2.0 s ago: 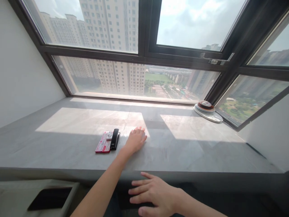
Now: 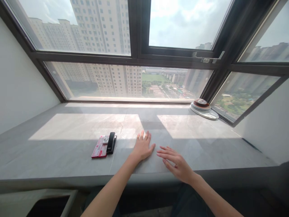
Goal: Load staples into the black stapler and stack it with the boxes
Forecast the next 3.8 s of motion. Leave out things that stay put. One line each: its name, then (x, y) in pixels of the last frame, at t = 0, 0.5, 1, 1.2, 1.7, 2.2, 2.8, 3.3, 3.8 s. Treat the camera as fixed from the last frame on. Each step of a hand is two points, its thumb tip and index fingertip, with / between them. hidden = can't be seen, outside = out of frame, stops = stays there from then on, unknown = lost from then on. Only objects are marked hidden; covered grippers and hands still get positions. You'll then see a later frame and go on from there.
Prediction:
left hand: (155, 145)/(152, 134) (175, 213)/(185, 210) (160, 155)/(158, 141) (173, 189)/(171, 163) (145, 152)/(143, 141) (146, 154)/(144, 142) (140, 151)/(144, 148) (124, 147)/(123, 151) (125, 148)/(124, 152)
right hand: (165, 163)/(158, 155) (141, 153)/(138, 141) (167, 157)/(163, 147) (170, 141)/(172, 133) (155, 156)/(153, 145) unknown

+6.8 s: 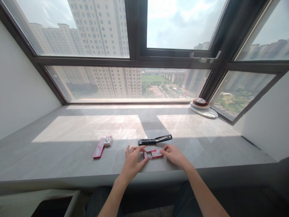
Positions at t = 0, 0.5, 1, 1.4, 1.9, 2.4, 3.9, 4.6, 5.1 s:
black stapler: (155, 141) (155, 141) (155, 141) (155, 141) (155, 141) (155, 145) (155, 142) (150, 147) (150, 148)
red and white staple box: (154, 154) (142, 155) (149, 155) (151, 155) (143, 155) stops
red and white staple box: (98, 153) (98, 153) (98, 153) (98, 153) (98, 153) (98, 153) (98, 153) (98, 153) (111, 154)
left hand: (146, 159)/(147, 148) (146, 159)/(146, 147) (146, 159)/(145, 146) (147, 153)/(148, 148) (143, 147)/(142, 143) (144, 153)/(143, 149) (148, 161)/(162, 158) (142, 156)/(141, 141) (114, 159)/(106, 153)
right hand: (161, 150)/(163, 153) (150, 155)/(151, 156) (160, 151)/(160, 152) (156, 157)/(156, 152) (150, 151)/(149, 150) (148, 148)/(149, 144) (155, 142)/(157, 140) (151, 147)/(150, 145) (151, 147)/(151, 147)

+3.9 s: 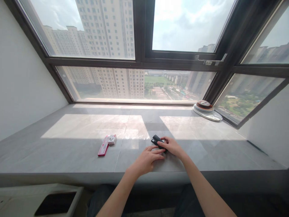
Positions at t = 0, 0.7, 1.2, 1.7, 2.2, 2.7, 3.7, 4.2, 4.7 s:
black stapler: (158, 142) (154, 147) stops
red and white staple box: (103, 151) (103, 151) (116, 152) (145, 152) (151, 152) stops
red and white staple box: (106, 140) (106, 140) (106, 140) (106, 140) (105, 147) (104, 153) (150, 151) stops
small white patterned box: (112, 139) (112, 139) (112, 139) (112, 139) (112, 139) (112, 139) (112, 139) (133, 137) (151, 140)
left hand: (152, 161)/(166, 158) (146, 155)/(145, 141) (119, 157)/(111, 151) (146, 158)/(144, 145) (120, 139)/(121, 132) (104, 160)/(107, 146) (146, 153)/(146, 140) (132, 136)/(131, 133) (148, 137)/(148, 132)
right hand: (159, 142)/(160, 141) (155, 147)/(154, 145) (155, 147)/(155, 147) (156, 147)/(155, 146) (156, 147)/(155, 147) (156, 147)/(155, 147) (159, 146)/(158, 144) (152, 160)/(153, 147) (151, 159)/(151, 148)

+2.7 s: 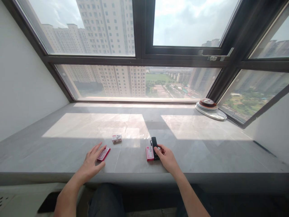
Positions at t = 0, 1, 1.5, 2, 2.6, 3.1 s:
black stapler: (155, 148) (156, 148) (156, 148) (155, 149) (155, 148) (168, 145)
red and white staple box: (104, 154) (151, 152) (150, 152) (149, 154) (149, 152) (164, 149)
small white patterned box: (117, 139) (117, 139) (132, 137) (150, 142) (150, 142) (164, 139)
left hand: (104, 161)/(107, 147) (147, 154)/(146, 141) (132, 136)/(132, 133) (149, 138)/(148, 132) (145, 138)/(147, 133) (160, 136)/(158, 131)
right hand: (157, 148)/(156, 148) (160, 148)/(159, 145) (153, 162)/(154, 148) (151, 161)/(151, 149) (152, 161)/(152, 150) (167, 157)/(165, 150)

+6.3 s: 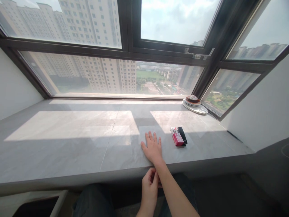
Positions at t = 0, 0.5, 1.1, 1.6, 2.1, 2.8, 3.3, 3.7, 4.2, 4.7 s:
left hand: (161, 173)/(164, 176) (176, 203)/(177, 209) (176, 205)/(178, 212) (162, 174)/(166, 173) (173, 210)/(173, 216) (149, 170)/(154, 167) (134, 148)/(130, 137) unknown

